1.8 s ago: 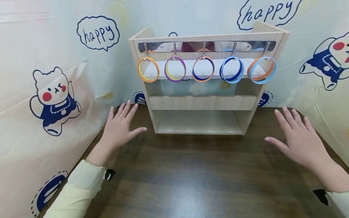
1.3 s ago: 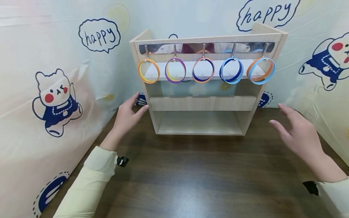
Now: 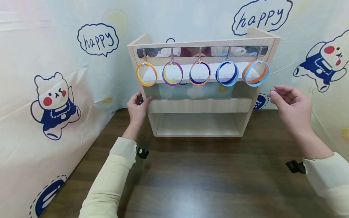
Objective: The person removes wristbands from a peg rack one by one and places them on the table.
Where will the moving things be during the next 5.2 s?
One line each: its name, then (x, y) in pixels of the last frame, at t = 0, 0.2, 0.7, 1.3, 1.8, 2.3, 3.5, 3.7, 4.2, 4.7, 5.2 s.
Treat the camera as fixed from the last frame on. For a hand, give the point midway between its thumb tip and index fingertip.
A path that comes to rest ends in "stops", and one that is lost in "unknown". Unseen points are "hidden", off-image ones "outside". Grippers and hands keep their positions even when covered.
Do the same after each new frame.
light blue wristband: (257, 73) (257, 73) (257, 73) (257, 73) (256, 74) (257, 74) (256, 70) (250, 75) (229, 94) (210, 113) (196, 130)
right hand: (268, 91) (269, 88) (263, 85) (262, 81) (259, 80) (258, 79) (262, 69) (258, 71) (234, 88) (215, 108) (199, 125)

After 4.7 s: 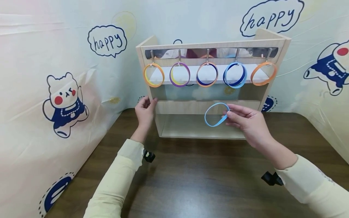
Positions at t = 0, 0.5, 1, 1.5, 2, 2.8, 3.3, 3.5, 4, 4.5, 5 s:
light blue wristband: (217, 114) (202, 132) (191, 140) (183, 146) (179, 149) (179, 153) stops
right hand: (222, 109) (205, 126) (193, 136) (185, 142) (181, 144) (179, 149) (178, 150) (179, 150) (178, 151) (180, 150) (184, 148)

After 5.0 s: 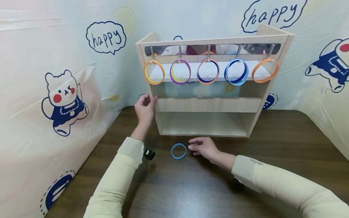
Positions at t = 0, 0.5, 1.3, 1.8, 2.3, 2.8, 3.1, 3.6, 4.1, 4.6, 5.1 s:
orange wristband: (266, 71) (266, 71) (266, 71) (266, 71) (266, 71) (266, 71) (265, 71) (265, 71) (268, 70) (276, 65) (265, 75)
right hand: (184, 146) (194, 138) (224, 112) (249, 93) (264, 84) (267, 76) (266, 75) (265, 76) (271, 73) (281, 68) (269, 79)

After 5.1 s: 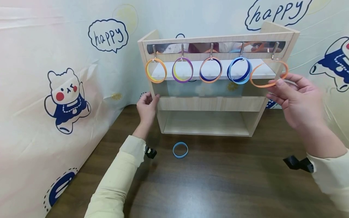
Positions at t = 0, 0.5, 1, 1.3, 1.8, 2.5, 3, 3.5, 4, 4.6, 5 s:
orange wristband: (269, 73) (242, 95) (219, 116) (210, 127) (203, 138) (198, 149) (197, 150) stops
right hand: (273, 77) (246, 97) (223, 116) (213, 125) (206, 135) (200, 146) (198, 147) stops

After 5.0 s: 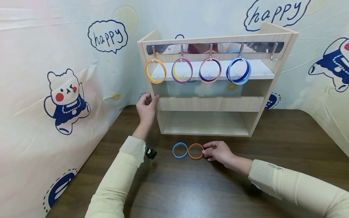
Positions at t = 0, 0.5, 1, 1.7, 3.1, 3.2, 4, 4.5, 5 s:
right hand: (198, 149) (205, 137) (214, 121) (230, 101) (239, 79) (239, 79) (243, 76) (247, 72) (246, 71)

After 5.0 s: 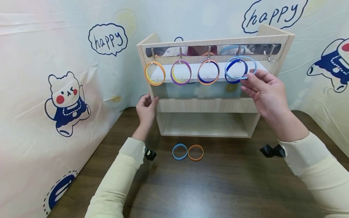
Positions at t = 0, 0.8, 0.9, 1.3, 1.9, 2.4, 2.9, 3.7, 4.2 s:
light blue wristband: (242, 68) (226, 92) (225, 96) (222, 109) (217, 125) (215, 135) (215, 145) (213, 152) (213, 153)
right hand: (244, 73) (230, 93) (229, 95) (227, 106) (221, 122) (219, 132) (218, 142) (216, 149) (216, 150)

